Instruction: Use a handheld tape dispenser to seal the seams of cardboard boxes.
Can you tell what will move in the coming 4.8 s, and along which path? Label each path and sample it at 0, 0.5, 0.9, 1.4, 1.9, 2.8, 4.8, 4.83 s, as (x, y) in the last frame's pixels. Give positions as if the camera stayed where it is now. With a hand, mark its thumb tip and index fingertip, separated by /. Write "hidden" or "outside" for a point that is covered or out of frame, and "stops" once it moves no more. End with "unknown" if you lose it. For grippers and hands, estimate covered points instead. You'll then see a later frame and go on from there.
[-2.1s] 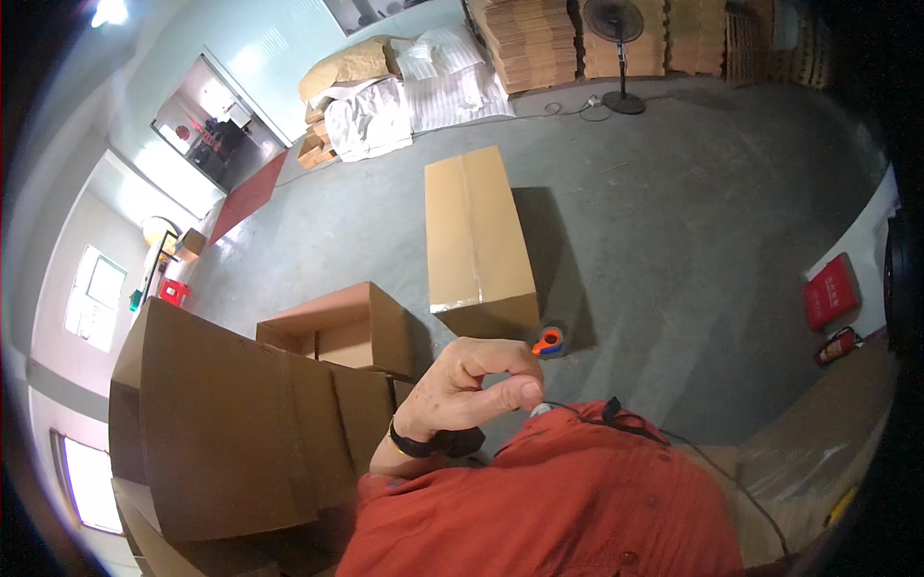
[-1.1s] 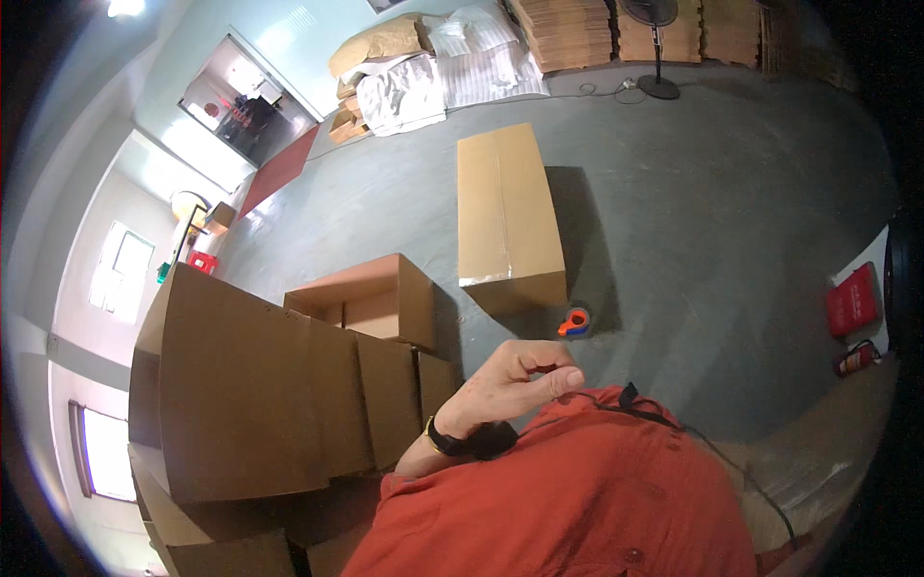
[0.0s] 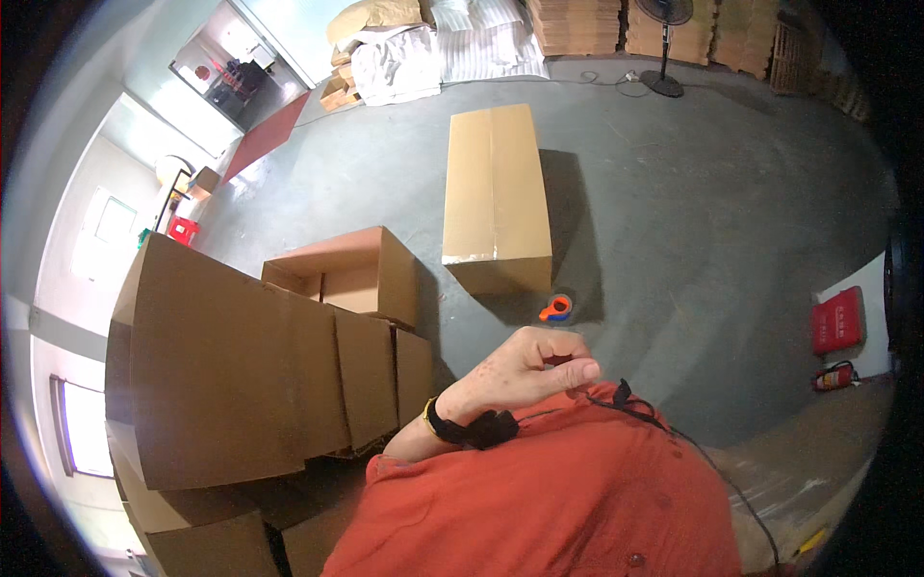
left hand: (596, 370)/(582, 387) (566, 342)/(558, 363) (570, 350)/(550, 360) (529, 313)/(522, 334) (502, 226)/(501, 253) (535, 362)/(523, 357) (523, 357)/(525, 348) (523, 354)/(524, 343)
right hand: (746, 501)/(784, 463) (770, 455)/(793, 424) (769, 453)/(784, 428) (755, 394)/(760, 369) (722, 294)/(716, 268) (595, 291)/(594, 281) (581, 315)/(582, 312) (582, 311)/(583, 309)

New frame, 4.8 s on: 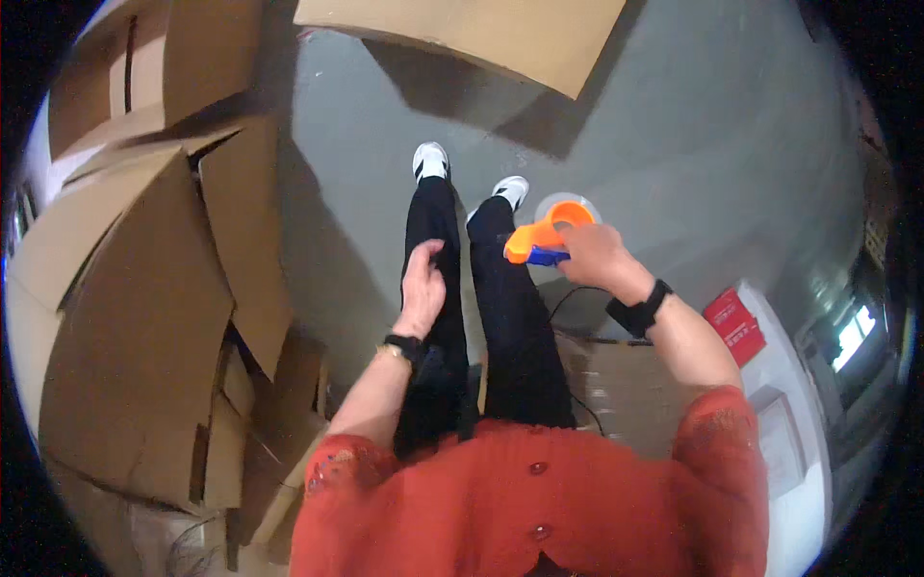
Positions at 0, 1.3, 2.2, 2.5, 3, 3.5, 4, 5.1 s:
orange and blue tape dispenser: (550, 235) (590, 433) (831, 329) (880, 261) hidden hidden hidden hidden
left hand: (430, 265)/(439, 242) (537, 399)/(558, 383) (830, 269)/(824, 259) unknown
right hand: (565, 255)/(566, 244) (607, 454)/(622, 413) (835, 370)/(821, 314) unknown

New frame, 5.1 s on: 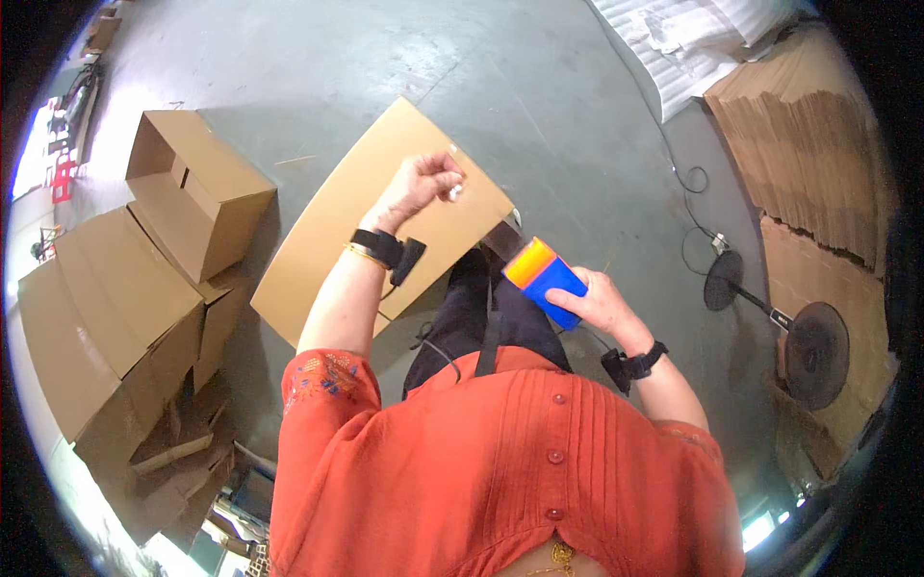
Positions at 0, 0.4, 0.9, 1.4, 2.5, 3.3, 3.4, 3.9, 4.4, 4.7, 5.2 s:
orange and blue tape dispenser: (547, 283) (600, 287) (555, 235) (538, 224) stops
left hand: (456, 177)/(458, 179) (369, 88)/(367, 91) (382, 77)/(380, 80) (381, 78)/(380, 81) (385, 87)/(385, 89) (378, 97)/(374, 93) (369, 89)/(362, 86) (396, 94)/(388, 88) stops
right hand: (548, 294)/(558, 285) (602, 294)/(604, 290) (556, 235)/(556, 237) (540, 223)/(541, 230) stops

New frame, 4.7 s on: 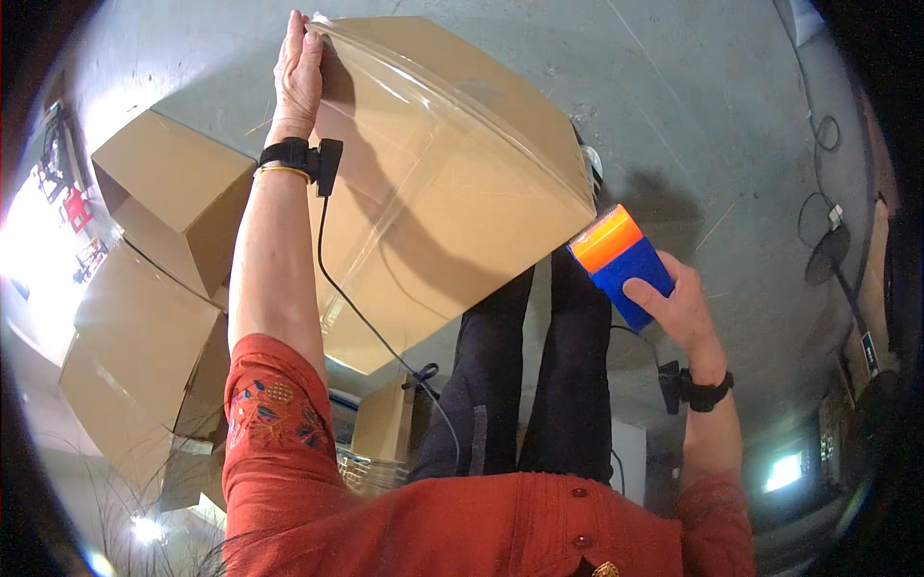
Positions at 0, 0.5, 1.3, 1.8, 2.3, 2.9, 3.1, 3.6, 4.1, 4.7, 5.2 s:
orange and blue tape dispenser: (622, 264) (621, 252) (621, 259) (617, 253) (609, 252) (610, 250) (607, 247) (604, 246) (600, 245) (620, 262) (631, 281)
left hand: (313, 33)/(299, 14) (309, 34)/(294, 14) (421, 115)/(446, 128) (439, 114)/(455, 116) (444, 118)/(449, 124) (445, 114)/(439, 126) (444, 113)/(437, 127) (472, 130)/(456, 134) (537, 169)/(525, 164) (531, 162)/(516, 160) (528, 160)/(512, 156)
right hand: (624, 284)/(632, 264) (622, 265)/(630, 255) (625, 273)/(628, 267) (622, 267)/(624, 257) (614, 266)/(618, 249) (614, 262)/(620, 249) (612, 259)/(618, 245) (612, 257)/(618, 248) (604, 257)/(609, 248) (625, 277)/(632, 262) (639, 297)/(644, 280)

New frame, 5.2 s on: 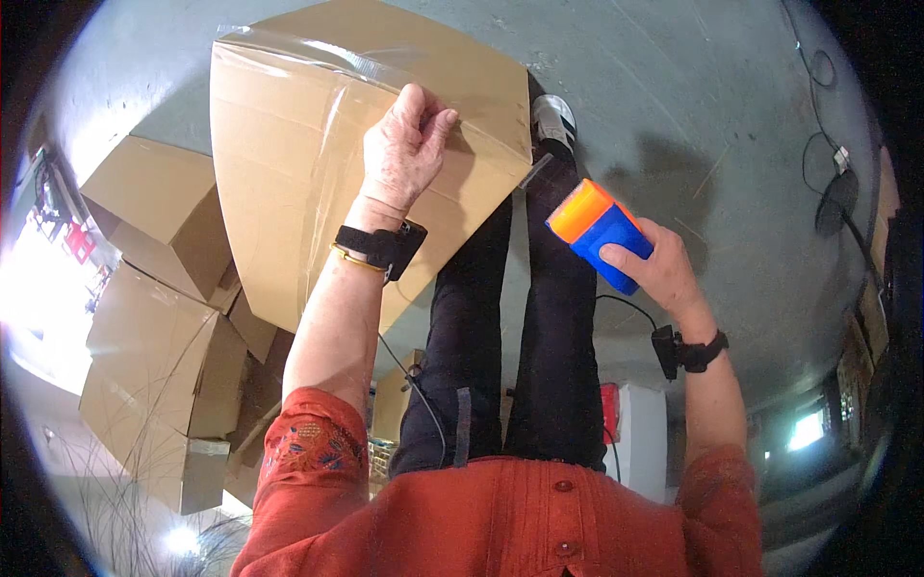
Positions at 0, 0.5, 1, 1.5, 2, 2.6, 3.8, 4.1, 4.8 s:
orange and blue tape dispenser: (599, 234) (591, 222) (579, 207) (564, 191) (571, 194) (544, 180) stops
left hand: (453, 113)/(434, 111) (489, 146)/(443, 119) (516, 171)/(498, 157) (529, 180)/(498, 161) (519, 181)/(482, 161) (513, 171)/(487, 158) (509, 173)/(490, 158) (500, 174)/(490, 154) (494, 175)/(491, 149)
right hand: (606, 250)/(618, 231) (597, 235)/(606, 214) (586, 225)/(590, 206) (569, 209)/(576, 185) (575, 207)/(585, 192) (544, 187)/(568, 185) (534, 183)/(542, 185) (529, 175)/(545, 178) (540, 183)/(546, 175)

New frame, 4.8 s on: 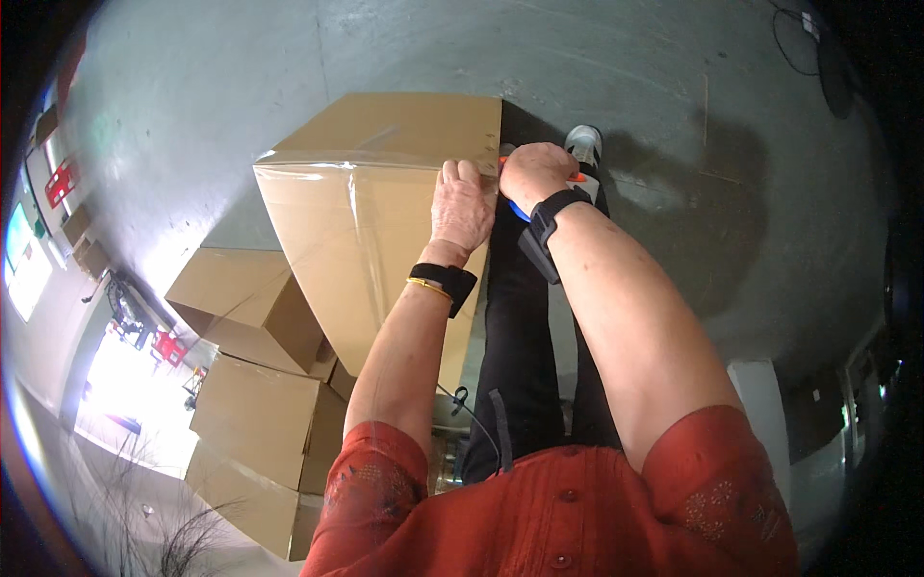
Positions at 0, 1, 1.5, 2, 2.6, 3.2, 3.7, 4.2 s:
orange and blue tape dispenser: (530, 186) (544, 92) (289, 179) (321, 222) (306, 221) stops
left hand: (483, 192)/(472, 173) (471, 199)/(466, 189) (450, 249)/(447, 243) (480, 233)/(476, 224) (242, 211)/(243, 202) (280, 158)/(280, 163) (280, 158)/(285, 154) (289, 153)/(291, 140)
right hand: (522, 183)/(528, 176) (517, 101)/(550, 100) (311, 217)/(298, 190) (334, 233)/(328, 225) (370, 144)/(352, 121) (480, 146)/(484, 116) (478, 146)/(487, 122) (488, 149)/(497, 131)

